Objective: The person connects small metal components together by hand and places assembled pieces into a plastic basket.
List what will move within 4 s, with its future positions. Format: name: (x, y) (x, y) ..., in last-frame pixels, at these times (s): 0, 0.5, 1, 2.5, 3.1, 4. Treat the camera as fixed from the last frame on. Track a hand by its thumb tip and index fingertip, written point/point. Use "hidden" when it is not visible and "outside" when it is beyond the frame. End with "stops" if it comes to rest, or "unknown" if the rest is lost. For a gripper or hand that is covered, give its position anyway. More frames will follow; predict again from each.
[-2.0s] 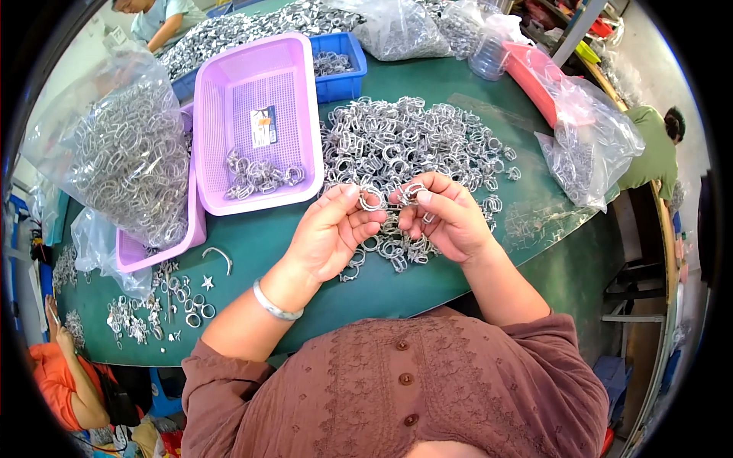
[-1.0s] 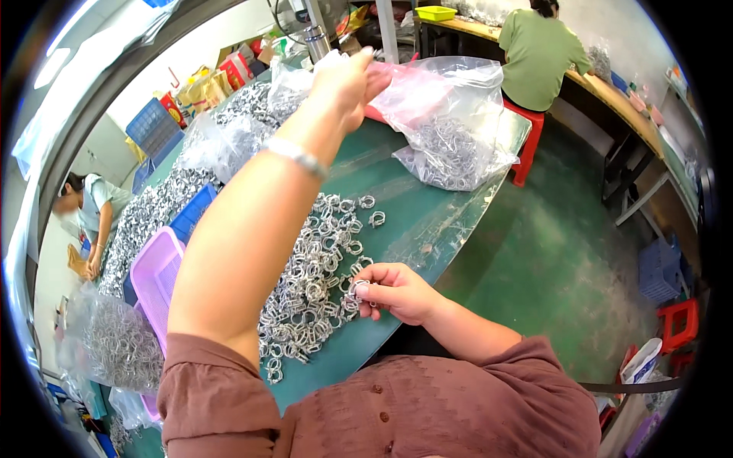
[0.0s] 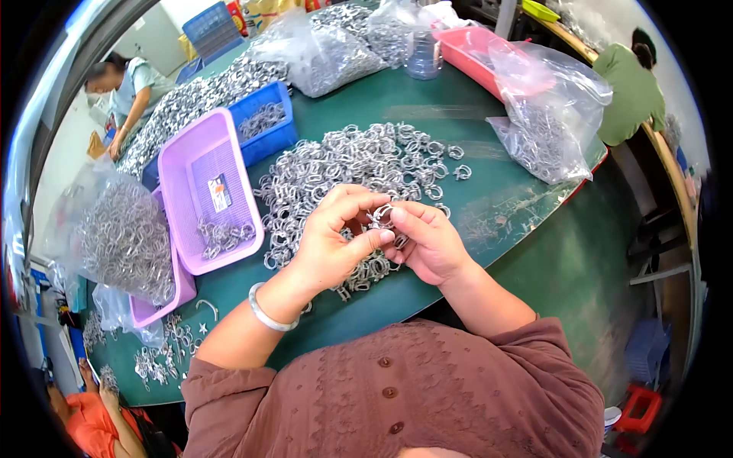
silver metal ring clasp: (383, 215) (332, 235) (329, 237) (327, 241) (324, 237) (313, 245)
silver metal ring clasp: (400, 239) (363, 253) (356, 255) hidden (361, 242) (345, 241)
left hand: (385, 236)/(386, 200) (333, 251)/(334, 214) (326, 258)/(316, 218) (323, 257)/(298, 213) (316, 252)/(309, 216) (325, 252)/(325, 228)
right hand: (397, 208)/(380, 210) (356, 222)/(338, 235) (345, 230)/(332, 235) (355, 240)/(340, 221) (354, 257)/(333, 221) (345, 257)/(333, 200)

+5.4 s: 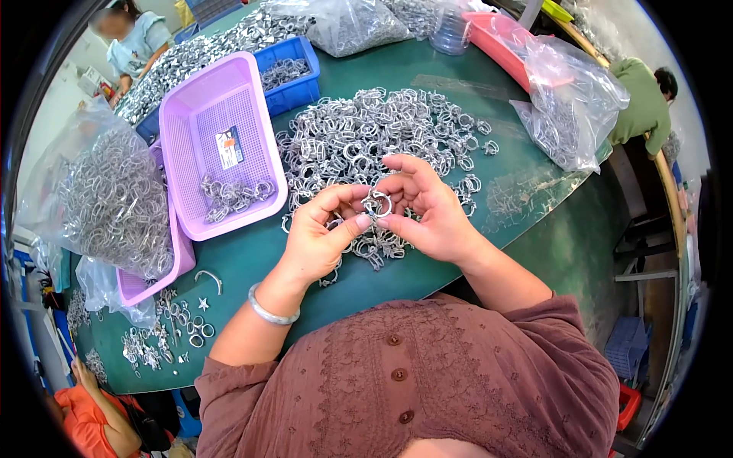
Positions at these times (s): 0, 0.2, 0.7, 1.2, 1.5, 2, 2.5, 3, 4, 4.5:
silver metal ring clasp: hidden hidden (325, 193) (325, 202) (324, 207) (323, 208) (324, 206) hidden hidden hidden
silver metal ring clasp: (377, 205) (375, 204) (315, 214) hidden hidden hidden hidden hidden hidden hidden
silver metal ring clasp: hidden hidden hidden hidden (367, 168) (358, 189) stops
left hand: (367, 221)/(368, 194) (371, 221)/(369, 190) (311, 189)/(325, 165) (330, 189)/(333, 178) (355, 201)/(342, 166) (353, 204)/(350, 174) (352, 200)/(347, 173) (350, 199)/(350, 177) (335, 192)/(346, 175) (335, 193)/(345, 175)
right hand: (382, 221)/(383, 161) (384, 221)/(385, 160) (394, 172)/(386, 152) (373, 163)/(369, 161) (367, 167)/(371, 166) (377, 172)/(366, 166) (378, 179)/(363, 172) (376, 186)/(363, 176) (385, 183)/(364, 176) (375, 195)/(363, 188)

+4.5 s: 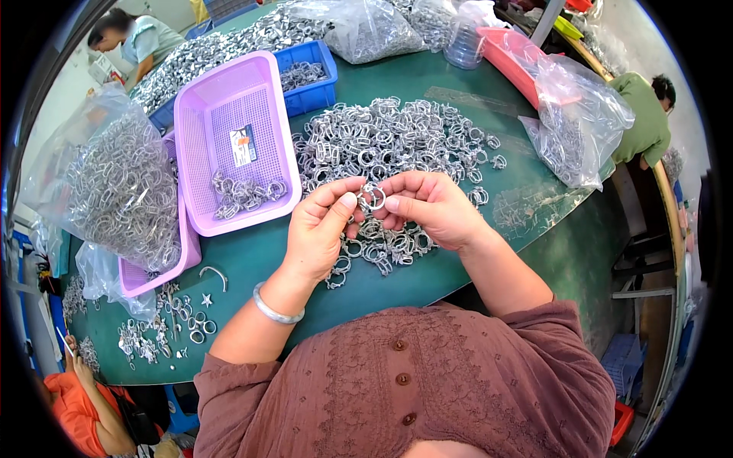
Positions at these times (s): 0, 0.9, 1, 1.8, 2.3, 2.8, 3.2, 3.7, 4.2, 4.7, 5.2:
silver metal ring clasp: hidden hidden hidden (340, 216) (339, 212) (339, 210) (348, 227) (272, 171) hidden hidden hidden
silver metal ring clasp: (371, 198) (385, 196) (386, 196) (380, 201) (378, 199) (375, 196) (366, 192) (272, 153) hidden hidden hidden
silver metal ring clasp: hidden hidden hidden hidden hidden hidden hidden hidden hidden (360, 165) (361, 182)
left hand: (350, 196)/(360, 179) (364, 211)/(371, 194) (371, 216)/(372, 194) (378, 222)/(358, 175) (374, 218)/(359, 173) (366, 210)/(357, 170) (353, 200)/(363, 174) (254, 155)/(273, 142) (221, 153)/(224, 142) (285, 162)/(283, 143) (368, 209)/(353, 168)
right hand: (389, 200)/(377, 193) (392, 195)/(381, 182) (393, 193)/(383, 181) (396, 201)/(390, 175) (397, 202)/(394, 168) (396, 202)/(393, 168) (396, 201)/(390, 171) (408, 168)/(404, 149) (372, 164)/(371, 149) (366, 176)/(368, 157) (370, 200)/(369, 174)

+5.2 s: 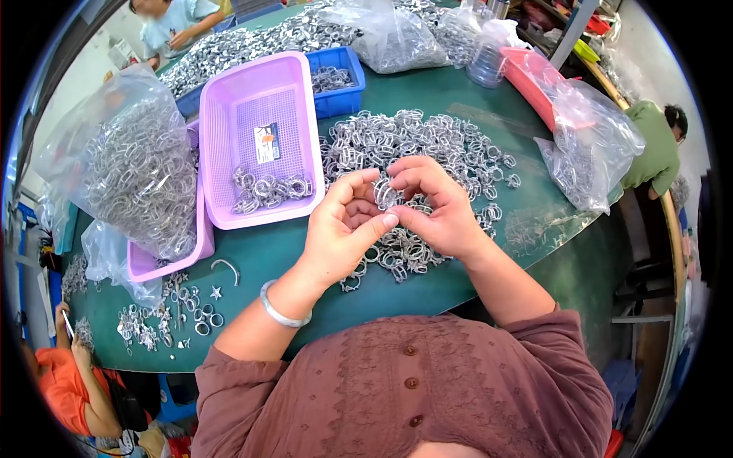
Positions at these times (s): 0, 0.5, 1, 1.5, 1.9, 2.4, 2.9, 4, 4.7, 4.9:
silver metal ring clasp: (386, 192) (402, 197) (396, 208) (397, 209) (402, 210) (614, 89) hidden hidden hidden hidden
silver metal ring clasp: hidden hidden hidden hidden hidden hidden hidden (422, 176) (395, 205) (391, 209)
left hand: (391, 220)/(379, 178) (386, 227)/(386, 213) (390, 224)/(390, 204) (390, 227)/(390, 208) (393, 227)/(390, 200) (379, 223)/(381, 206) (383, 227)/(387, 213) (382, 223)/(383, 196) (376, 213)/(378, 205) (370, 207)/(375, 200)
right hand: (393, 211)/(395, 186) (416, 202)/(400, 173) (405, 219)/(405, 184) (410, 219)/(405, 198) (416, 220)/(418, 186) (610, 91)/(617, 81) (491, 157)/(492, 144) (433, 179)/(431, 174) (415, 201)/(413, 197) (409, 212)/(407, 206)

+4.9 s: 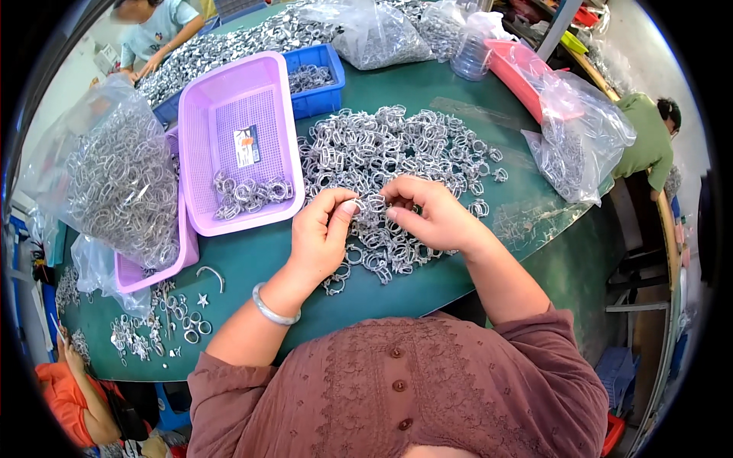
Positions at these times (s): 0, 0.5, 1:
silver metal ring clasp: (372, 206) (387, 192) (378, 204)
left hand: (351, 204)/(356, 197) (354, 209)/(358, 198) (377, 222)/(369, 181)
right hand: (391, 208)/(389, 202) (397, 190)/(392, 192) (393, 193)/(381, 199)

